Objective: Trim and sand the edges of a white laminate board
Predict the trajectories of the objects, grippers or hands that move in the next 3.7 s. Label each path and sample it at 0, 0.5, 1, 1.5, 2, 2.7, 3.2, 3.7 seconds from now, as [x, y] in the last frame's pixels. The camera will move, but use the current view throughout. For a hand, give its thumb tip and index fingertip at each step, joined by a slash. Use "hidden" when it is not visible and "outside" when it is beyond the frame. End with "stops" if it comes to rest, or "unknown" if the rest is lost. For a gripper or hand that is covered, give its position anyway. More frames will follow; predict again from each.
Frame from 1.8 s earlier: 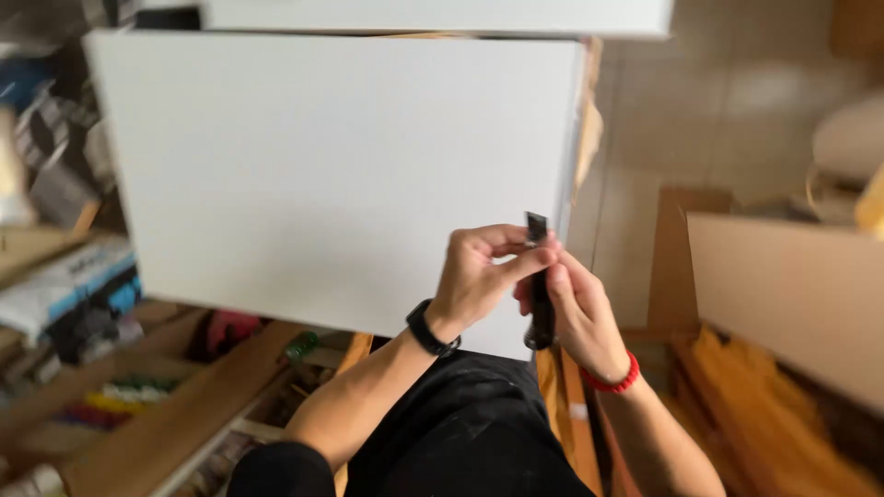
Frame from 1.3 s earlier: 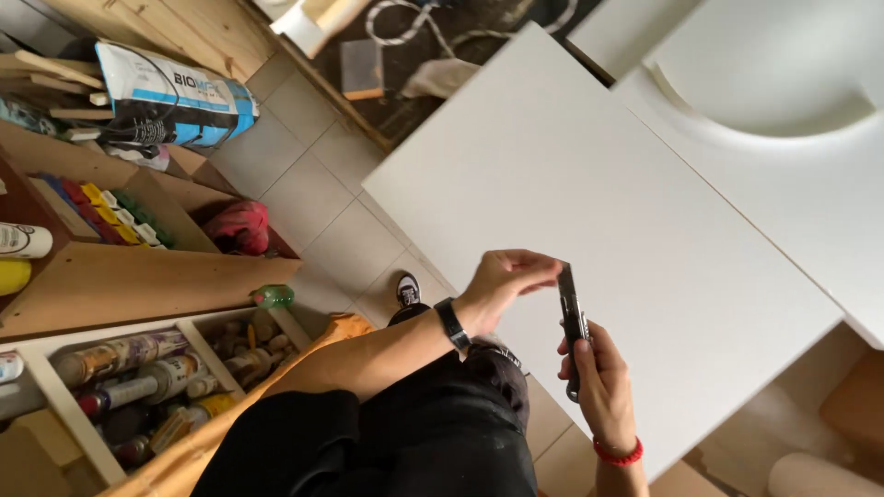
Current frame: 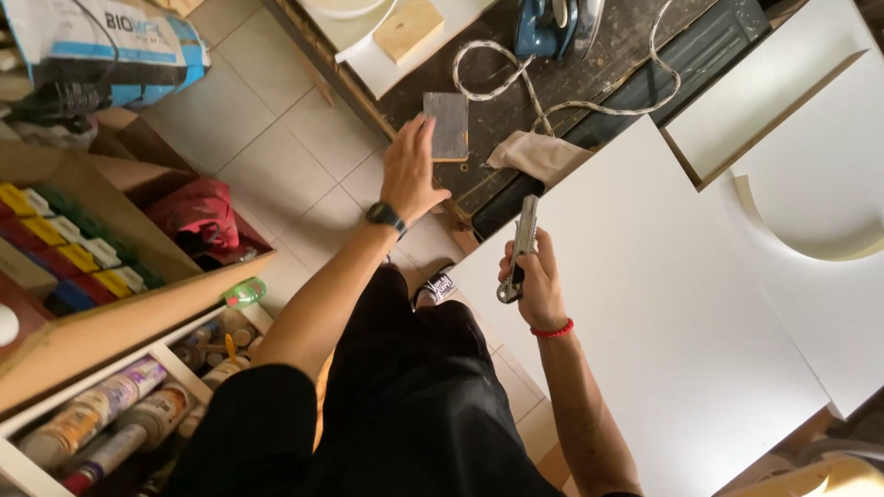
utility knife: [521, 248] [495, 114] [475, 145] stops
gray sanding block: [446, 127] [421, 126] [501, 233] outside outside outside outside outside
left hand: [444, 192]/[429, 119] [422, 154]/[404, 69] [501, 282]/[539, 207] outside/[679, 495] [750, 455]/[784, 423] [776, 469]/[787, 418] [760, 458]/[779, 410] [760, 462]/[778, 411]
right hand: [518, 258]/[521, 228] [491, 149]/[500, 108] [500, 247]/[540, 225] outside outside outside outside outside

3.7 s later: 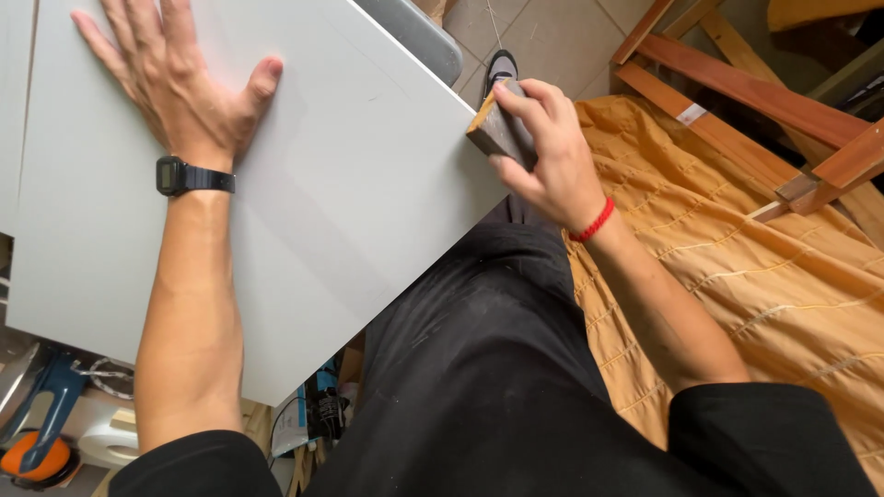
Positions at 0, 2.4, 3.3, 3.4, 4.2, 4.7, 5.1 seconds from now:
gray sanding block: [501, 128] outside outside outside outside outside outside
left hand: [287, 58]/outside [264, 54]/[174, 10] [262, 78]/outside [259, 79]/outside [262, 77]/outside [268, 78]/outside [270, 79]/outside
right hand: [506, 165]/[504, 104] [333, 25]/outside outside outside outside outside outside

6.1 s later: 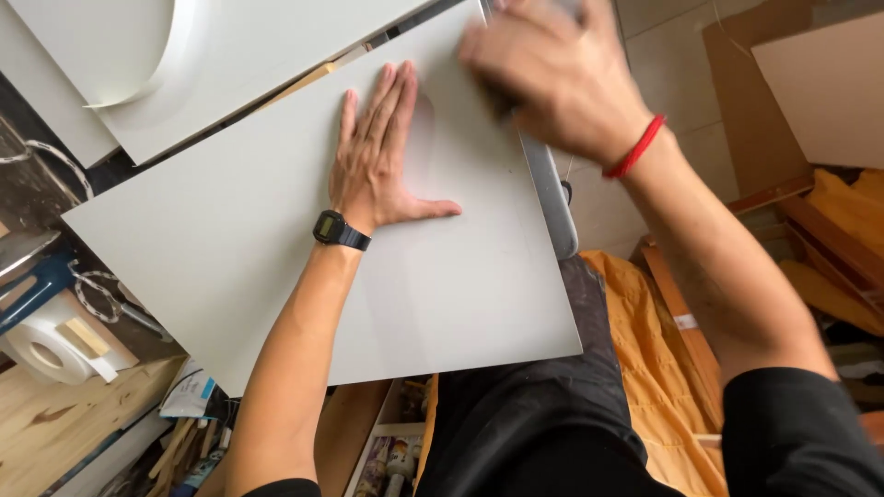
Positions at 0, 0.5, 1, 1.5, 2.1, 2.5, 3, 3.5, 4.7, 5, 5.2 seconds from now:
gray sanding block: [504, 76] [495, 33] [511, 62] [545, 112] [563, 202] [613, 194] [622, 307] [704, 390] [649, 402] [602, 386] [593, 382]
left hand: [468, 211]/[409, 83] [470, 217]/[397, 82] [470, 215]/[404, 82] [471, 217]/[406, 86] [475, 210]/[406, 80] [477, 215]/[418, 88] [478, 179]/[422, 73] [562, 418]/[607, 395] [540, 354]/[551, 349] [501, 223]/[479, 113] [490, 208]/[463, 96]
right hand: [521, 72]/[465, 48] [518, 58]/outside [539, 67]/[498, 16] [530, 119]/[509, 94] [535, 258]/[508, 236] [568, 249]/[544, 231] [594, 357]/[578, 328] [688, 416]/[725, 379] [635, 422]/[674, 388] [612, 391]/[618, 363] [607, 386]/[601, 351]

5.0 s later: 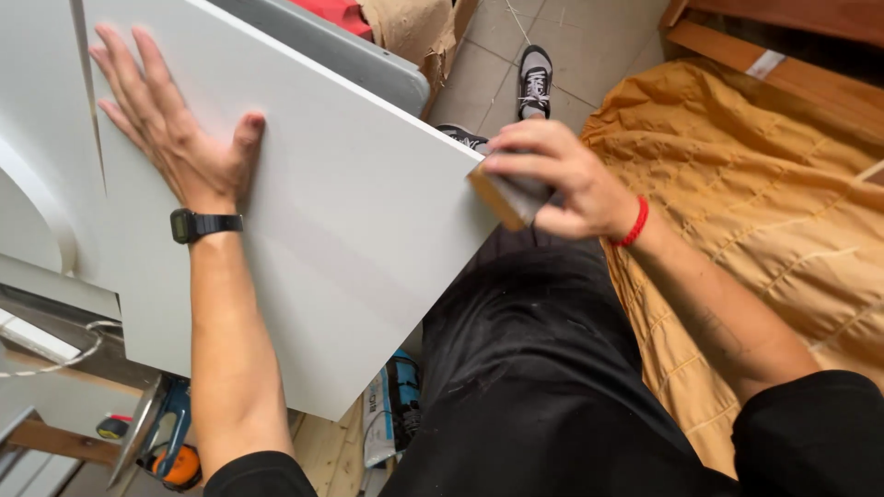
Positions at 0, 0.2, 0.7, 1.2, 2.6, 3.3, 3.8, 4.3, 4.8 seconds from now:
gray sanding block: [511, 195] [501, 198] [529, 134] [426, 108] outside [74, 3] [83, 9] outside [140, 19]
left hand: [268, 119]/[136, 38] [261, 115]/[141, 40] [252, 99]/[140, 36] [251, 95]/[144, 39] [256, 108]/[139, 34] [260, 112]/[127, 35] [272, 118]/[106, 45] [266, 113]/[109, 41] [251, 106]/[105, 32]
right hand: [535, 192]/[499, 156] [528, 192]/[477, 160] [534, 160]/[503, 105] [438, 153]/[414, 89] outside/[130, 15] outside outside outside [162, 27]/[93, 28]

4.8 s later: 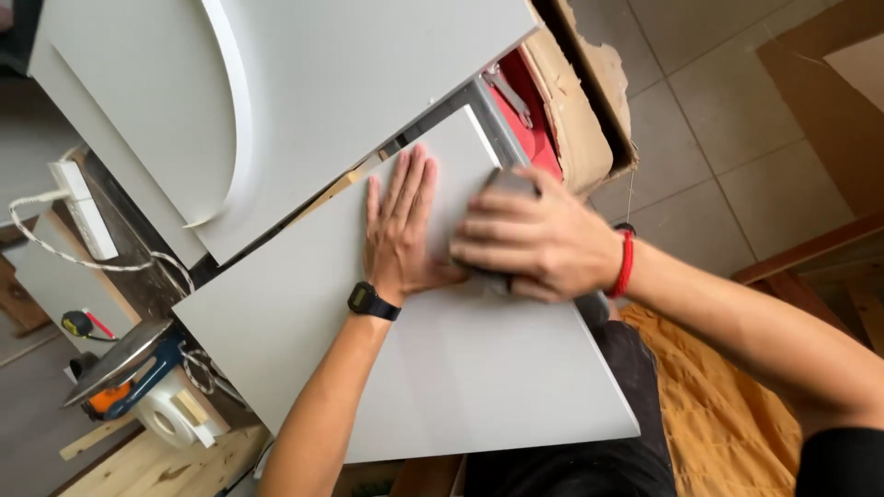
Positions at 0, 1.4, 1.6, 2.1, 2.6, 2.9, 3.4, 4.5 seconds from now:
gray sanding block: [500, 228] outside outside outside outside [718, 459] [716, 430] [626, 384]
left hand: [481, 257]/[428, 161] [634, 433]/[650, 416] [623, 476]/[657, 482] outside/[657, 493] [563, 354]/[557, 344] [482, 262]/[431, 185] [478, 245]/[421, 173] [467, 277]/[403, 203]
right hand: [509, 239]/[463, 212] outside outside outside outside/[737, 479] [701, 465]/[704, 421] [699, 456]/[711, 394] [615, 406]/[630, 357]

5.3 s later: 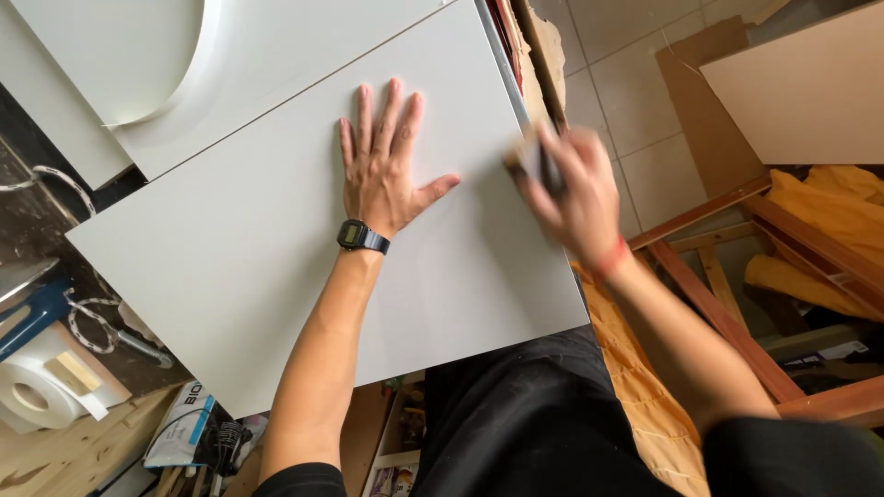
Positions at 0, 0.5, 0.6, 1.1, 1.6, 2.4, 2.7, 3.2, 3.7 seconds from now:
gray sanding block: [536, 162] [640, 367] [679, 382] [694, 375] [539, 393] [294, 437] [272, 466] [227, 450] [182, 405]
left hand: [463, 176]/[413, 96] [487, 139]/[422, 63] [517, 121]/[471, 55] [577, 335]/[596, 319] [516, 426]/[526, 413] [291, 450]/[302, 448] [278, 475]/[276, 469] [228, 468]/[245, 471] [181, 424]/[196, 422]
right hand: [522, 176]/[543, 125] [631, 379]/[637, 334] [665, 393]/[678, 350] [683, 388]/[706, 340] [529, 411]/[539, 365] [268, 365]/[250, 355] [239, 495]/[199, 478] [199, 288]/[178, 265] [158, 473]/[150, 445]

